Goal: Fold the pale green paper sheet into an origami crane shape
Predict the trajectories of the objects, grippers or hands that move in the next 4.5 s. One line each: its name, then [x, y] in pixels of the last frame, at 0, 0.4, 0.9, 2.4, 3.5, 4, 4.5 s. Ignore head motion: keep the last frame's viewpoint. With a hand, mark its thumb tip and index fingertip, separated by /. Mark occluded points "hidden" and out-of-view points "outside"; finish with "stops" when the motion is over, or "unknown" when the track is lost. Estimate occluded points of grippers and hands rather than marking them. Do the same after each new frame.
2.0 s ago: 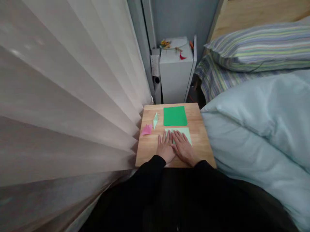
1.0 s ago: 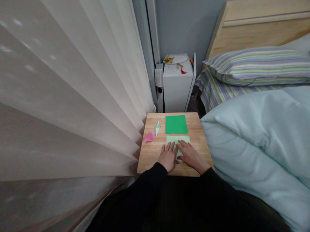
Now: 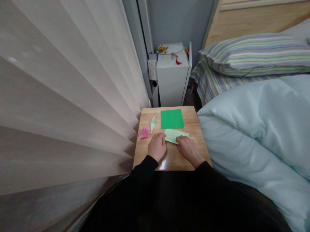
pale green paper sheet: [176, 137] [175, 137] [175, 145] [180, 148] stops
left hand: [163, 138]/[167, 137] [162, 144]/[161, 135] [173, 148]/[171, 140] [177, 151]/[175, 139] unknown
right hand: [179, 144]/[177, 144] [178, 143]/[180, 145] [176, 147]/[177, 147] [182, 141]/[183, 138] [185, 139]/[182, 140] [184, 141]/[182, 141] [183, 142]/[182, 142]

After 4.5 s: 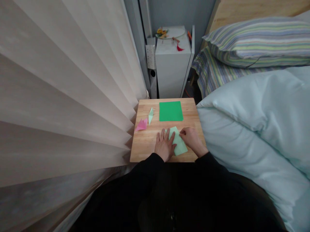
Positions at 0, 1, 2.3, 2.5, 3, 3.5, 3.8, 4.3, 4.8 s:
pale green paper sheet: [178, 141] [178, 144] [182, 142] [182, 143] [184, 144] [183, 141] [179, 133] stops
left hand: [175, 145]/[175, 133] [175, 145]/[174, 136] [169, 141]/[172, 141] [169, 141]/[171, 141] [169, 141]/[171, 141] [168, 145]/[171, 142] [163, 138]/[165, 135] [161, 135]/[165, 132] [165, 136]/[166, 132]
right hand: [181, 134]/[180, 135] [179, 138]/[180, 137] [175, 137]/[175, 135] [175, 137]/[175, 136] [175, 136]/[173, 136] [175, 145]/[171, 137] [173, 140]/[167, 132] [169, 141]/[167, 132] [170, 139]/[167, 132]

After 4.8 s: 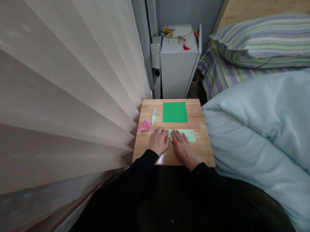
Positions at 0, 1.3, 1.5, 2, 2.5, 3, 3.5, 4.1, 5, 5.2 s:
pale green paper sheet: [182, 135] [173, 135] [170, 136] [170, 136] [168, 136] [167, 137] [167, 137] [167, 138] [168, 138] [179, 143]
left hand: [168, 137]/[169, 133] [164, 138]/[164, 134] [165, 139]/[167, 137] [172, 139]/[173, 135] [173, 140]/[176, 133] [177, 142]/[177, 133] [177, 140]/[177, 133] [175, 139]/[177, 132] [176, 141]/[178, 133] [178, 142]/[178, 135]
right hand: [173, 141]/[170, 133] [171, 141]/[172, 132] [170, 143]/[170, 133] [175, 150]/[172, 139] [179, 147]/[178, 137] [179, 145]/[177, 136] [178, 145]/[177, 136] [177, 144]/[177, 136] [179, 141]/[178, 139] [182, 140]/[181, 138]

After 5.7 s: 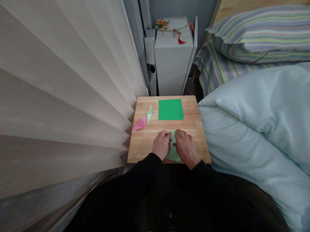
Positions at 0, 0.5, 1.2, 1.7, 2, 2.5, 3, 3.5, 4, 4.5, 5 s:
left hand: [170, 139]/[172, 137] [168, 138]/[172, 136] [171, 139]/[172, 140] [174, 141]/[173, 143] [174, 141]/[174, 143] [174, 136]/[175, 130] [174, 130]/[173, 131] [173, 129]/[173, 130] [171, 129]/[173, 126] [170, 129]/[172, 125] [171, 129]/[170, 122]
right hand: [176, 142]/[175, 134] [175, 141]/[177, 133] [176, 135]/[176, 133] [176, 135]/[177, 134] [177, 135]/[178, 133] [177, 133]/[176, 135] [175, 129]/[176, 133] [174, 128]/[174, 131] [175, 128]/[171, 128] stops

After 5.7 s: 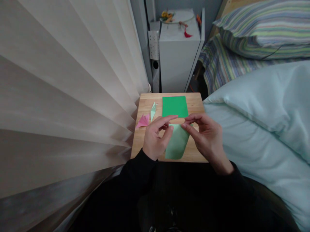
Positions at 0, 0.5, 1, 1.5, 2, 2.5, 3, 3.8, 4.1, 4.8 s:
pale green paper sheet: [177, 141] [178, 138] [181, 142] [180, 142] [182, 142] [179, 130] [188, 138] [184, 138] stops
left hand: [175, 127]/[180, 118] [176, 125]/[178, 118] [182, 127]/[180, 129] [175, 127]/[176, 133] [178, 128]/[177, 132] [162, 120]/[161, 120] [183, 139]/[183, 125] [181, 127]/[181, 119] [182, 128]/[184, 119] [180, 125]/[181, 120]
right hand: [182, 124]/[186, 121] [181, 125]/[189, 117] [176, 128]/[187, 121] [173, 131]/[182, 119] [175, 130]/[182, 120] [187, 130]/[190, 120] [184, 130]/[190, 115] [184, 122]/[188, 123] [184, 122]/[189, 124] [185, 123]/[195, 119]

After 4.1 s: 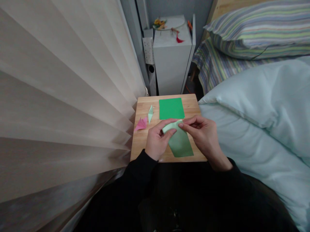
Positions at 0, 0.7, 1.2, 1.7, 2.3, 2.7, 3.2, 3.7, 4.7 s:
pale green paper sheet: [179, 139] [178, 140] [178, 140] [178, 139] [178, 139] [177, 143] [176, 150] [186, 129] [178, 137]
left hand: [177, 129]/[178, 121] [175, 127]/[176, 121] [176, 127]/[177, 121] [176, 127]/[176, 121] [171, 123]/[169, 119] [173, 125]/[170, 118] [177, 135]/[179, 123] [170, 130]/[169, 122] [181, 131]/[181, 131]
right hand: [178, 123]/[184, 125] [179, 125]/[189, 120] [179, 125]/[188, 120] [180, 125]/[187, 121] [181, 123]/[186, 119] [179, 127]/[181, 125] [175, 132]/[178, 136] [201, 113]/[202, 118] [182, 124]/[184, 118]

